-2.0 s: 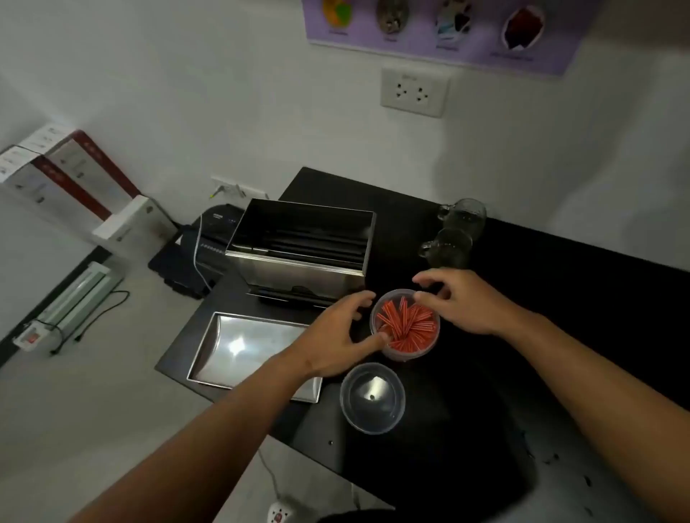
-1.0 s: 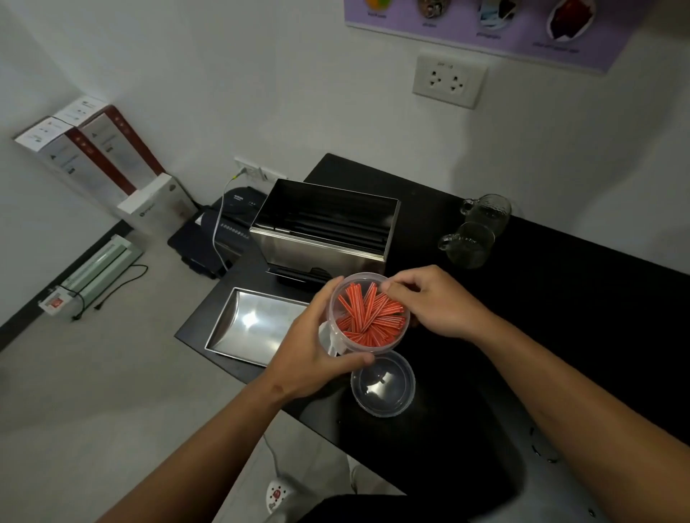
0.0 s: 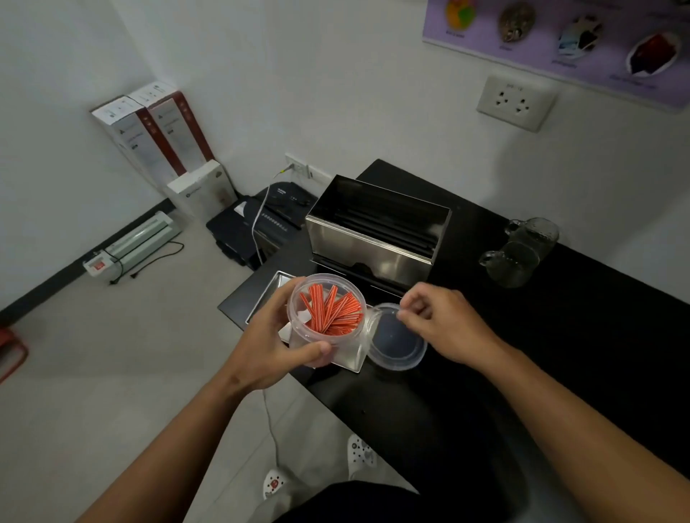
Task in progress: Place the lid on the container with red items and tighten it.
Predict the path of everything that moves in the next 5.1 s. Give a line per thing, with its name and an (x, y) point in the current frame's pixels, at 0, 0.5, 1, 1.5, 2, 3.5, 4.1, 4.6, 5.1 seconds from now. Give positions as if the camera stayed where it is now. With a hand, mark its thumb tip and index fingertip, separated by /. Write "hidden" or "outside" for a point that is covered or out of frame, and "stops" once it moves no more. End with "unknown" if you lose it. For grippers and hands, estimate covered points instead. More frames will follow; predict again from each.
clear plastic container with red sticks: (326, 316) (295, 304) (283, 307) (280, 302) (273, 293) (285, 290) (278, 281) (271, 278) (275, 267)
clear round plastic lid: (395, 336) (319, 269) (291, 278) (289, 272) (284, 268) (299, 270) (298, 261) (297, 265) (282, 251)
left hand: (332, 341)/(317, 277) (305, 312)/(295, 261) (260, 279)/(281, 262) (236, 259)/(290, 246) (244, 268)/(260, 269) (249, 269)/(270, 266) (228, 255)/(265, 258) (242, 248)/(253, 247) (244, 237)/(268, 243)
right hand: (398, 313)/(401, 311) (323, 299)/(320, 273) (296, 307)/(290, 290) (277, 307)/(296, 258) (269, 301)/(291, 243) (286, 274)/(299, 227) (284, 276)/(296, 209) (284, 270)/(296, 208) (266, 271)/(276, 201)

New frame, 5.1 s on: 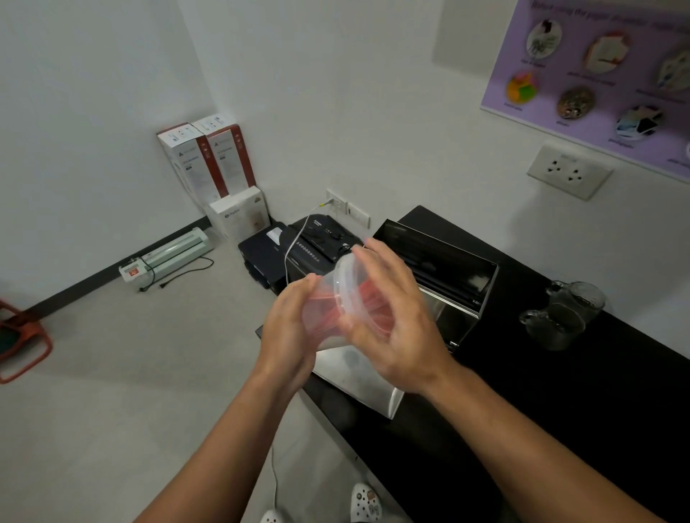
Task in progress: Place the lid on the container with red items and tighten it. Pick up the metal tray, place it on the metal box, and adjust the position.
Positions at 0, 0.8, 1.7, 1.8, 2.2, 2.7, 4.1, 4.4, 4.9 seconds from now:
clear plastic container with red sticks: (343, 307) (357, 329) (355, 318) (357, 320) (363, 317) (438, 327) (505, 394) stops
clear round plastic lid: (363, 297) (372, 306) (370, 296) (372, 300) (370, 301) (442, 320) (510, 391) stops
shiny metal tray: (353, 370) (353, 370) (353, 370) (353, 370) (353, 370) (353, 370) (353, 370) (355, 357) (338, 329)
left hand: (316, 274)/(332, 281) (331, 302)/(350, 307) (325, 296)/(344, 303) (326, 298)/(342, 304) (326, 301)/(344, 303) (404, 310)/(419, 298) (330, 332)/(323, 313) (318, 337)/(299, 320) (282, 303)/(289, 285)
right hand: (341, 312)/(354, 246) (356, 318)/(358, 270) (353, 304)/(356, 261) (358, 293)/(354, 260) (395, 275)/(373, 297) (466, 296)/(448, 303) (399, 359)/(409, 331) (385, 366)/(405, 345) (380, 337)/(387, 322)

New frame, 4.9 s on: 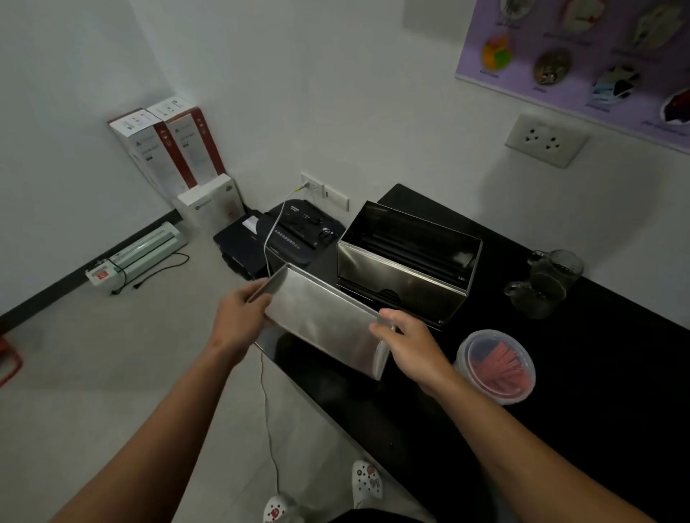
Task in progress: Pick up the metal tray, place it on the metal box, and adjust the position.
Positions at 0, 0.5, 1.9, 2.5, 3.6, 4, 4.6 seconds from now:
shiny metal tray: (326, 320) (317, 253) (414, 214) (425, 228) (426, 236) (429, 237) (432, 236)
left hand: (265, 297)/(270, 278) (240, 238)/(260, 218) (361, 211)/(352, 217) (371, 223)/(363, 223) (389, 246)/(338, 238) (435, 265)/(362, 261) (440, 275)/(367, 265)
right hand: (369, 324)/(375, 307) (380, 312)/(375, 287) (453, 221)/(463, 246) (459, 250)/(464, 236) (461, 257)/(463, 246) (462, 256)/(463, 246) (462, 267)/(469, 239)

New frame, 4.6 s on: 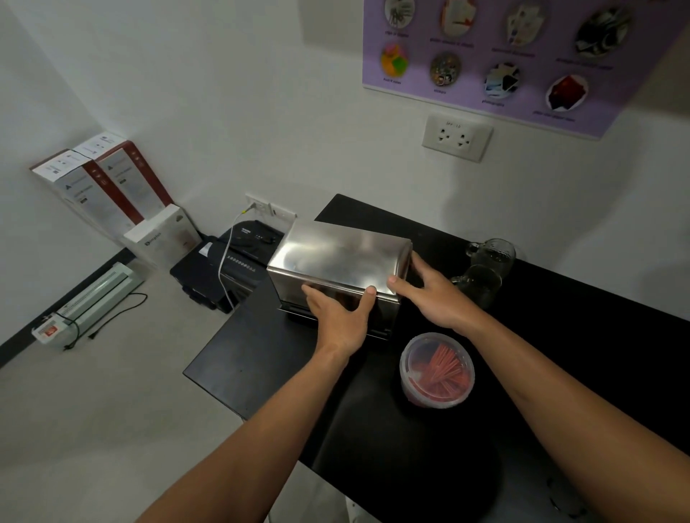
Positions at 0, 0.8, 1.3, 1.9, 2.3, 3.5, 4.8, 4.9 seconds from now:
left hand: (372, 287)/(302, 286) (374, 287)/(303, 286) (375, 287)/(303, 284) (374, 290)/(305, 284) (369, 264)/(356, 234) (281, 242)/(291, 235) (292, 264)/(287, 233) (291, 264)/(287, 235)
right hand: (387, 277)/(397, 246) (389, 287)/(401, 244) (388, 292)/(396, 253) (388, 292)/(398, 251) (393, 272)/(404, 237) (322, 240)/(324, 240) (333, 279)/(339, 244) (335, 279)/(341, 242)

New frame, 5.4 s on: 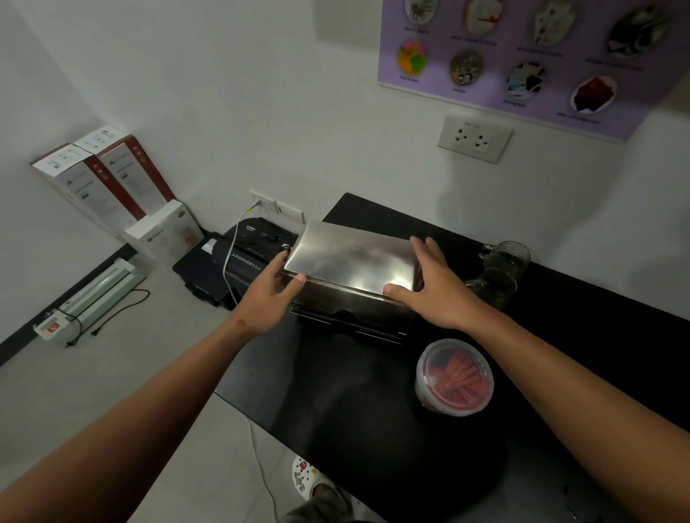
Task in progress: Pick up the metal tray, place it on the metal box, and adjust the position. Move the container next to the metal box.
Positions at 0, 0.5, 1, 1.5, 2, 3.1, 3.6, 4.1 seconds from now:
clear plastic container with red sticks: (453, 380) (453, 380) (453, 380) (453, 380) (453, 380) (446, 358) (442, 267) (461, 237)
clear round plastic lid: (456, 376) (456, 376) (456, 376) (456, 376) (456, 376) (448, 355) (445, 256) (465, 225)
shiny metal tray: (353, 260) (356, 256) (367, 211) (376, 180) stops
stainless steel box: (353, 291) (353, 287) (364, 242) (371, 211) stops
left hand: (301, 276)/(291, 248) (303, 264)/(303, 244) (320, 215)/(319, 204) (333, 185)/(332, 176) (338, 193)/(316, 178) (443, 376)/(433, 330) (439, 273)/(430, 252) (468, 247)/(453, 221)
right hand: (385, 291)/(412, 237) (385, 300)/(415, 242) (387, 248)/(422, 205) (395, 216)/(429, 177) (410, 226)/(433, 187) (468, 390)/(459, 325) (457, 277)/(458, 259) (475, 245)/(478, 219)

